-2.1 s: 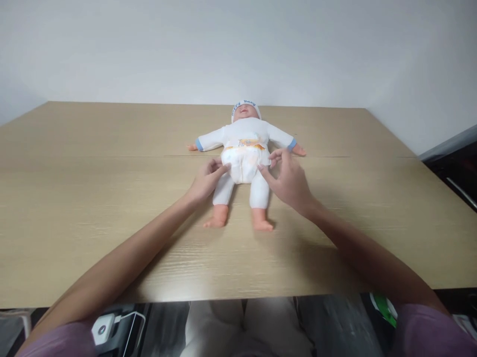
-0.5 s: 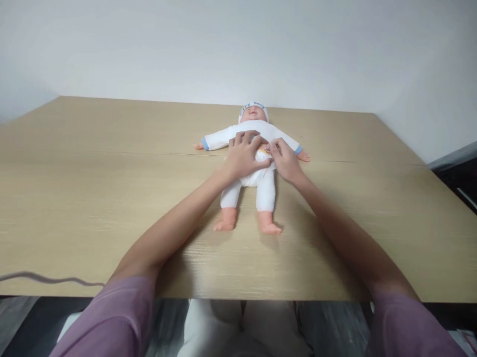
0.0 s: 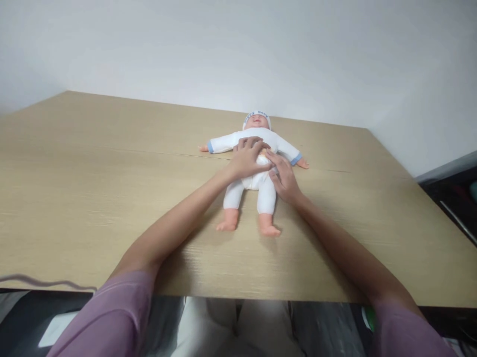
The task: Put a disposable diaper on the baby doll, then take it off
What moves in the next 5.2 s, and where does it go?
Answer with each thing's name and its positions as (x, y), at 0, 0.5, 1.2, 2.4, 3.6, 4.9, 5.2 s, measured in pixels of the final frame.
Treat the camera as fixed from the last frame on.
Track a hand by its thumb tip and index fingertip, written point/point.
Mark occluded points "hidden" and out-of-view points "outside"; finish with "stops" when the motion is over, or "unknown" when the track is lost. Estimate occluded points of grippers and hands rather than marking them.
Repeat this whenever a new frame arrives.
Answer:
baby doll in white outfit: (254, 147) (253, 148) (254, 150) (256, 153) (267, 253) hidden hidden
white disposable diaper: (255, 173) (253, 170) (254, 170) (257, 173) (270, 257) outside outside
left hand: (272, 166)/(269, 149) (228, 143)/(227, 139) (231, 149)/(229, 139) (227, 154)/(221, 149) (225, 239)/(210, 227) outside outside
right hand: (271, 171)/(264, 154) (273, 173)/(266, 153) (279, 153)/(282, 147) (277, 153)/(282, 152) (284, 217)/(286, 208) outside outside

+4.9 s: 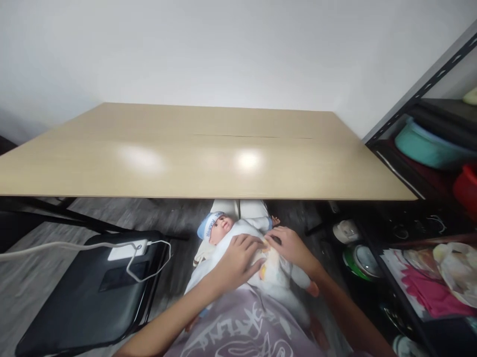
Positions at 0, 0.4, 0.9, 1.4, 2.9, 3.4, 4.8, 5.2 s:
baby doll in white outfit: (244, 248) (244, 248) (244, 248) (244, 248) (242, 261) (236, 257) stops
white disposable diaper: (274, 270) (273, 270) (271, 271) (278, 281) hidden (258, 215) (256, 212) (255, 212)
left hand: (264, 260)/(266, 250) (258, 259)/(260, 259) (262, 259)/(264, 255) (249, 295)/(246, 294) (289, 280)/(294, 267) (279, 289)/(287, 277) (277, 287)/(289, 273) (276, 286)/(285, 274)
right hand: (267, 237)/(265, 243) (265, 237)/(257, 228) (264, 246)/(252, 241) (274, 259)/(279, 268) unknown

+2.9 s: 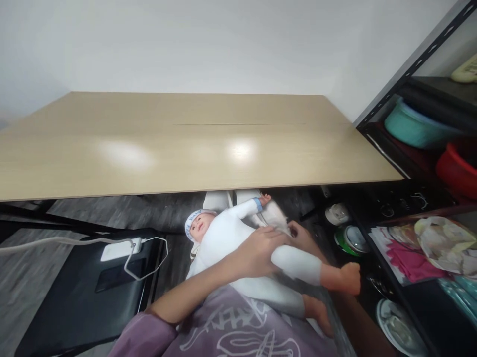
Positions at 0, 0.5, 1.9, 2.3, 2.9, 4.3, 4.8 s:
baby doll in white outfit: (237, 252) (232, 247) (230, 245) (230, 244) (228, 246) (240, 263) (257, 221)
left hand: (286, 264)/(290, 252) (276, 273)/(284, 262) (274, 271)/(285, 257) (273, 271)/(281, 258) (273, 270)/(283, 257) (209, 254)/(200, 236) (219, 218)/(218, 203)

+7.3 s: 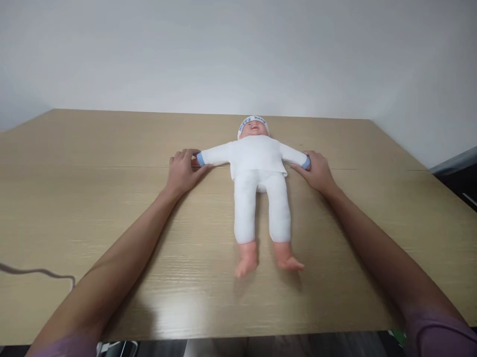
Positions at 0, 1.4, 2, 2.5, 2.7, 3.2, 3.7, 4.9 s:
left hand: (211, 165)/(200, 156) (203, 162)/(202, 155) (206, 167)/(202, 156) (205, 167)/(201, 156) (205, 167)/(202, 157) (196, 163)/(201, 156) (197, 162)/(200, 158) (193, 166)/(196, 161)
right hand: (292, 165)/(299, 158) (303, 159)/(298, 156) (298, 164)/(299, 154) (299, 167)/(298, 153) (299, 167)/(298, 154) (298, 168)/(298, 155) (293, 164)/(298, 154) (297, 167)/(304, 152)

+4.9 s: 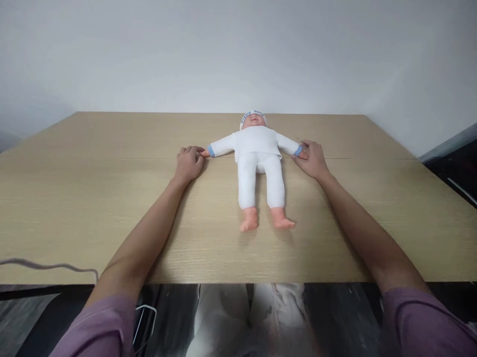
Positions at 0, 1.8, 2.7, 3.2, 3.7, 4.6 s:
white disposable diaper: (279, 312) (286, 317) (279, 300) (273, 293) (277, 297) (269, 269)
left hand: (201, 157)/(204, 153) (298, 338)/(281, 325) (270, 328)/(254, 302) (260, 324)/(249, 303) (263, 330)/(254, 311) (251, 212)/(286, 209)
right hand: (293, 157)/(300, 143) (303, 322)/(302, 298) (301, 308)/(302, 293) (301, 259)/(294, 246) (318, 260)/(311, 241) (256, 276)/(250, 243)

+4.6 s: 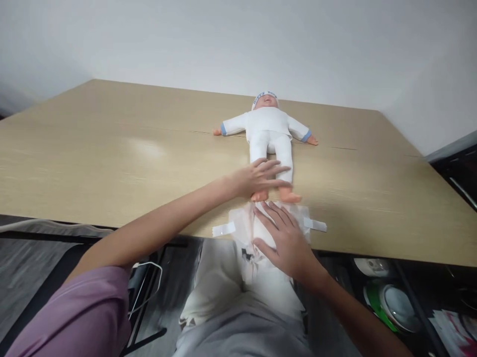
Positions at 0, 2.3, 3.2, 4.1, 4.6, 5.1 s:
baby doll in white outfit: (268, 131) (271, 121) (266, 122) (271, 108) stops
white disposable diaper: (267, 236) hidden (263, 169) (264, 168) (268, 138) (262, 138)
left hand: (255, 187)/(289, 185) (269, 177)/(279, 158) (236, 175)/(250, 176) (248, 179)/(250, 175) (259, 121)/(252, 129) (256, 112)/(253, 125)

